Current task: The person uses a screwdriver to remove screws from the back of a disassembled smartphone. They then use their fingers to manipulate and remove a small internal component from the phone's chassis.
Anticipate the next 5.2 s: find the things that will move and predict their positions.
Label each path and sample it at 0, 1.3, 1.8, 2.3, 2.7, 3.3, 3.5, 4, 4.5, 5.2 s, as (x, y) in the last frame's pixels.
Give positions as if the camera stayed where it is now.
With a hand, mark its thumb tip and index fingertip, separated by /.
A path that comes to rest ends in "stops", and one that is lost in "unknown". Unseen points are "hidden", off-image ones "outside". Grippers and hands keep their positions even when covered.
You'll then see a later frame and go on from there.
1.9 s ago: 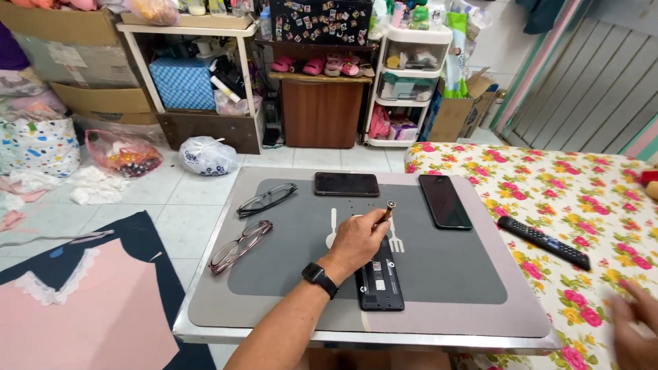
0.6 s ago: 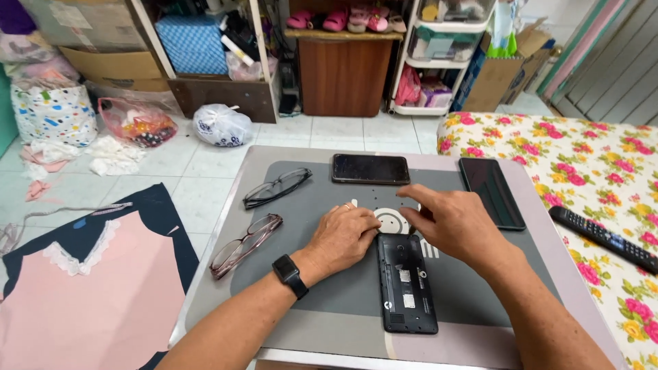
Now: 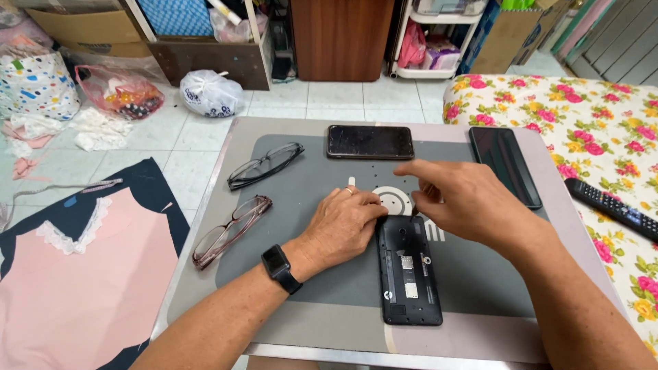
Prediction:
gold precision screwdriver: (419, 202) (438, 204) (437, 202) (435, 202) (440, 199) (413, 186) (413, 188) (441, 195) (460, 309) (457, 313)
left hand: (377, 217)/(384, 216) (370, 232)/(378, 217) (377, 234)/(372, 224) (376, 234)/(367, 233) (376, 235)/(366, 237) (377, 234)/(364, 239) (376, 234)/(365, 239) (376, 227)/(366, 233) (391, 234)/(360, 233) (390, 235)/(363, 231)
right hand: (420, 193)/(400, 172) (414, 199)/(407, 179) (412, 194)/(411, 176) (418, 201)/(409, 178) (433, 205)/(416, 177) (406, 186)/(403, 160) (406, 187)/(402, 161) (426, 189)/(438, 186) (455, 309)/(470, 269) (451, 314)/(467, 273)

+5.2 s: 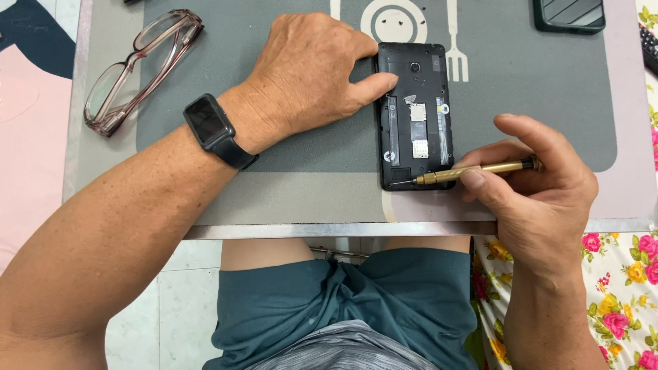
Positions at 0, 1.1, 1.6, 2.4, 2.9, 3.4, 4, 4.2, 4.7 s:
gold precision screwdriver: (475, 172) (471, 182) (473, 184) (453, 175) (420, 181) (393, 189) (404, 193) (394, 194) (405, 188)
left hand: (390, 74)/(351, 71) (392, 79)/(349, 74) (394, 79)/(353, 71) (394, 79)/(352, 72) (395, 78)/(349, 70) (396, 75)/(348, 75) (399, 80)/(380, 39) (406, 108)/(400, 43) (405, 120)/(393, 62)
right hand: (467, 173)/(499, 120) (467, 179)/(505, 136) (468, 182)/(507, 141) (438, 173)/(429, 122) (424, 177)/(383, 153) (407, 183)/(384, 159) (423, 192)/(371, 168) (415, 185)/(376, 173) (424, 176)/(382, 137)

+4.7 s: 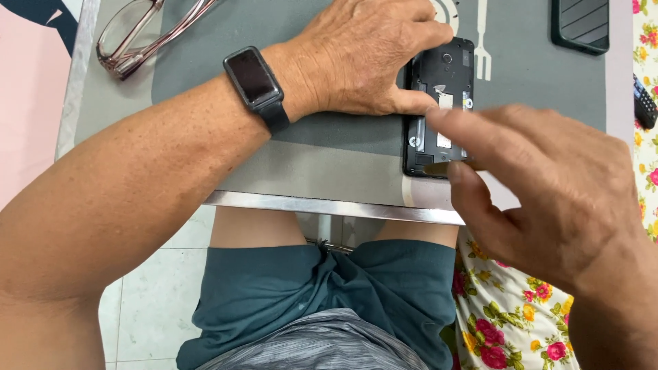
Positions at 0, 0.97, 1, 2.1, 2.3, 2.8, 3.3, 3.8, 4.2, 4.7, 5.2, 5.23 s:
gold precision screwdriver: (447, 168) (442, 166) (443, 166) (438, 170) (449, 166) (463, 163) (443, 166) hidden hidden hidden hidden hidden
left hand: (434, 106)/(432, 47) (435, 103)/(435, 45) (434, 104)/(435, 44) (431, 103)/(429, 52) (433, 105)/(432, 50) (433, 106)/(428, 53) (426, 107)/(433, 41) (428, 106)/(439, 39) (428, 105)/(439, 40) (416, 92)/(437, 41) (426, 108)/(438, 40) (426, 107)/(438, 41)
right hand: (466, 158)/(435, 114) (454, 136)/(442, 114) (463, 130)/(448, 116) (456, 153)/(431, 133) (453, 134)/(458, 119) (487, 153)/(448, 123) (468, 141)/(454, 154) (469, 154)/(432, 138) (471, 164)/(432, 145) (456, 174)/(421, 127) (448, 168)/(418, 149) (443, 168)/(421, 142)

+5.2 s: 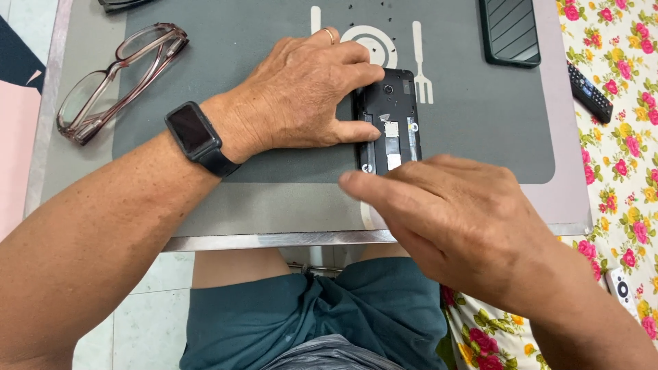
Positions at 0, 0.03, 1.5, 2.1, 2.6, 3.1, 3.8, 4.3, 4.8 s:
left hand: (375, 136)/(377, 75) (375, 135)/(376, 76) (372, 160)/(397, 54) (367, 153)/(392, 58) (369, 153)/(392, 59) (370, 154)/(391, 63) (374, 149)/(389, 67) (374, 155)/(389, 67) (369, 150)/(390, 63)
right hand: (385, 196)/(351, 184) (380, 197)/(352, 178) (377, 164)/(380, 153) (397, 199)/(347, 188) (397, 179)/(364, 167) (403, 195)/(347, 196) (411, 179)/(366, 147) (402, 166)/(379, 163) (407, 184)/(370, 169)

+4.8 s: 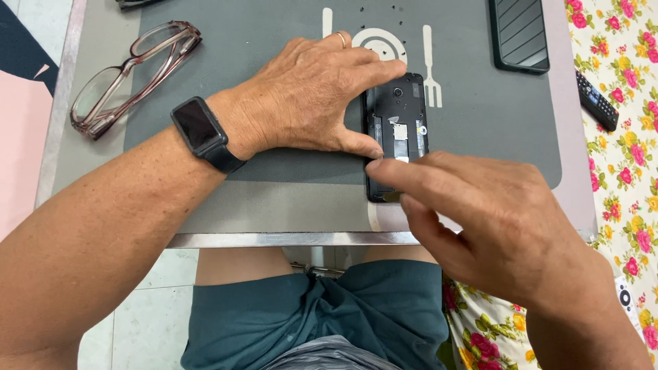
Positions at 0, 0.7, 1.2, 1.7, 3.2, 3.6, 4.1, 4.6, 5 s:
left hand: (376, 153)/(400, 68) (373, 152)/(399, 70) (375, 150)/(400, 67) (377, 135)/(397, 72) (375, 144)/(395, 73) (378, 144)/(397, 73) (378, 146)/(394, 74) stops
right hand: (415, 189)/(379, 173) (389, 199)/(378, 162) (390, 182)/(387, 157) (409, 198)/(363, 178) (420, 183)/(381, 159) (418, 190)/(389, 179) (391, 186)/(363, 181) (396, 206)/(347, 194) (392, 188)/(367, 175)

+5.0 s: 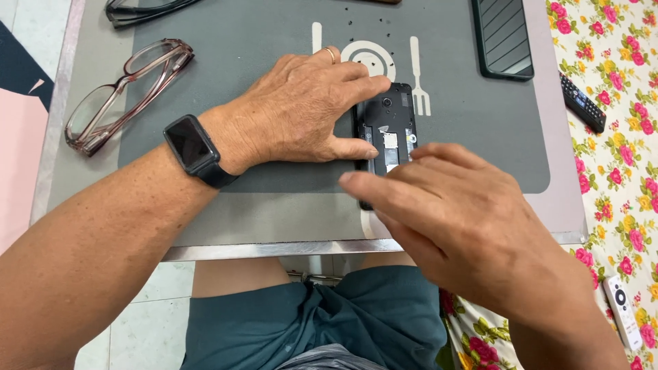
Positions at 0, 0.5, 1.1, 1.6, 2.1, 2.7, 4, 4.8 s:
left hand: (374, 155)/(384, 84) (370, 146)/(382, 86) (370, 149)/(383, 83) (373, 149)/(381, 89) (374, 154)/(382, 88) (370, 148)/(366, 104) (359, 243)/(357, 173) (332, 243)/(360, 160)
right hand: (380, 197)/(355, 184) (381, 188)/(345, 167) (360, 202)/(347, 172) (389, 200)/(341, 177) (393, 210)/(344, 189) (361, 204)/(351, 172) (384, 172)/(384, 168) (391, 164)/(364, 122)

